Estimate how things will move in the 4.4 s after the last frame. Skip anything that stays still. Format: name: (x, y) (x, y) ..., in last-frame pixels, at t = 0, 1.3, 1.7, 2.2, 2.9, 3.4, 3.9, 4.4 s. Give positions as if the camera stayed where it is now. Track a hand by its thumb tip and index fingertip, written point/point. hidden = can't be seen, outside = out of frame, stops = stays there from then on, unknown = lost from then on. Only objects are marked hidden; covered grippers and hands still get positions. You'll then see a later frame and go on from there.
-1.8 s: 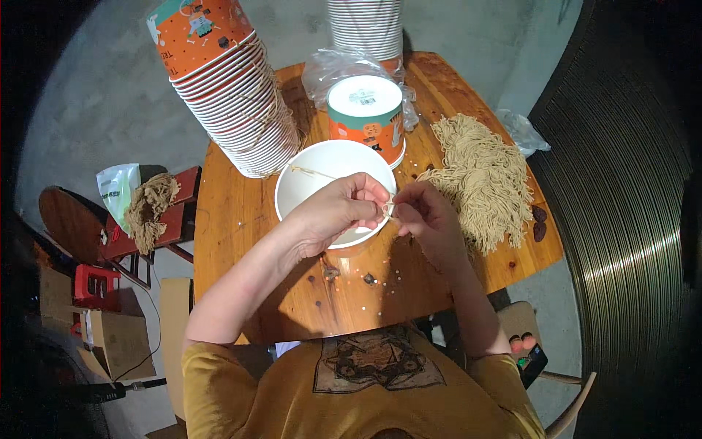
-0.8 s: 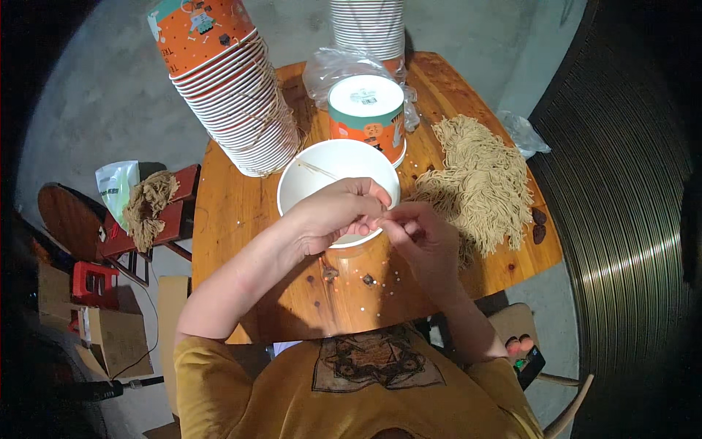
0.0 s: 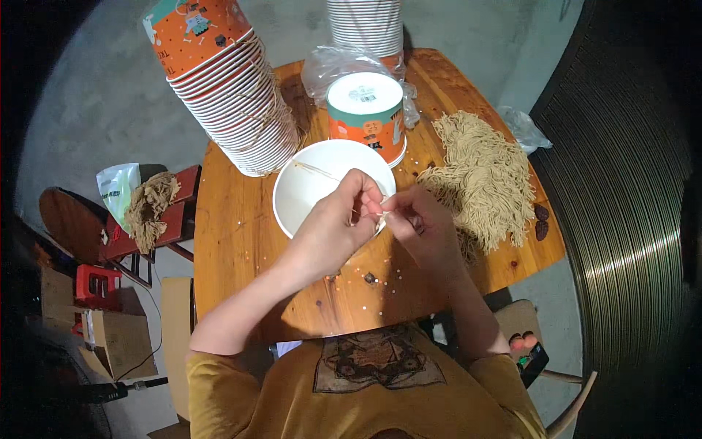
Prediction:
tan twine handle: (335, 179) (341, 182) (354, 188) (346, 184) (336, 173) (334, 174) (357, 181) (357, 180)
left hand: (374, 224)/(375, 205) (367, 220)/(368, 209) (369, 224)/(369, 215) (377, 219)/(371, 211) (369, 213)/(362, 205) (364, 215)/(367, 200) (369, 216)/(362, 217) (374, 218)/(372, 208)
right hand: (390, 215)/(393, 207) (382, 224)/(393, 222) (384, 223)/(393, 220) (384, 224)/(392, 219) (386, 219)/(392, 215) (387, 214)/(391, 211) (385, 216)/(389, 214) (387, 219)/(396, 211)

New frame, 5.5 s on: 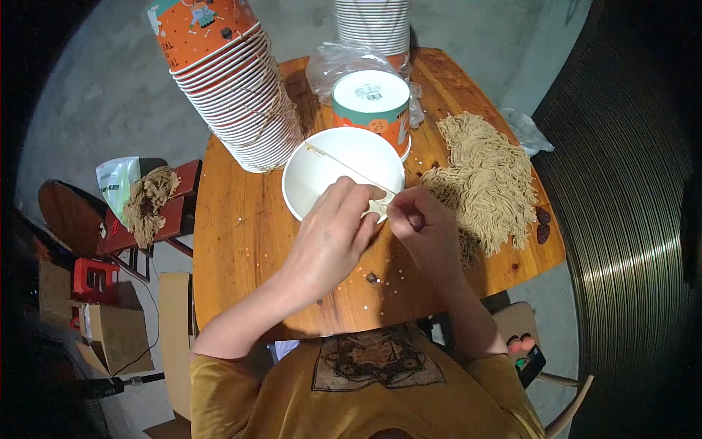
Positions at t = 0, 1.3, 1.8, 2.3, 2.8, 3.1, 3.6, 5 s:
tan twine handle: (361, 176) (335, 161) (373, 185) (351, 170) (348, 172) (345, 171) (344, 170) (350, 168)
left hand: (371, 218)/(375, 198) (373, 207)/(369, 190) (377, 204)/(373, 182) (380, 218)/(387, 188) (379, 215)/(385, 192) (380, 212)/(382, 188) (377, 207)/(367, 208) (376, 210)/(366, 208)

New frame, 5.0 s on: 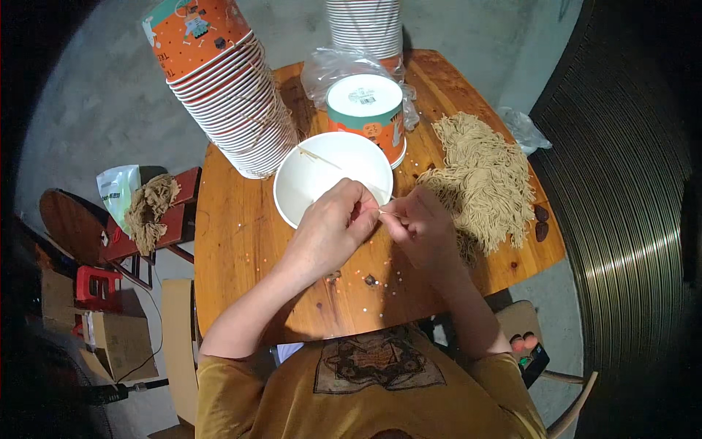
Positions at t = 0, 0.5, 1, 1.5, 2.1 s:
orange paper bucket with white interior: (333, 187) (336, 186) (335, 188) (320, 205) (315, 202)
tan twine handle: (344, 172) (365, 178) (363, 179) (329, 199) (329, 195)
left hand: (371, 213)/(362, 211) (364, 210)/(356, 210) (358, 227)/(345, 220) (321, 257)/(314, 247) (327, 241)/(319, 247)
right hand: (387, 220)/(394, 207) (393, 225)/(399, 215) (394, 221)/(395, 213) (338, 197)/(335, 191) (337, 177)/(334, 175)

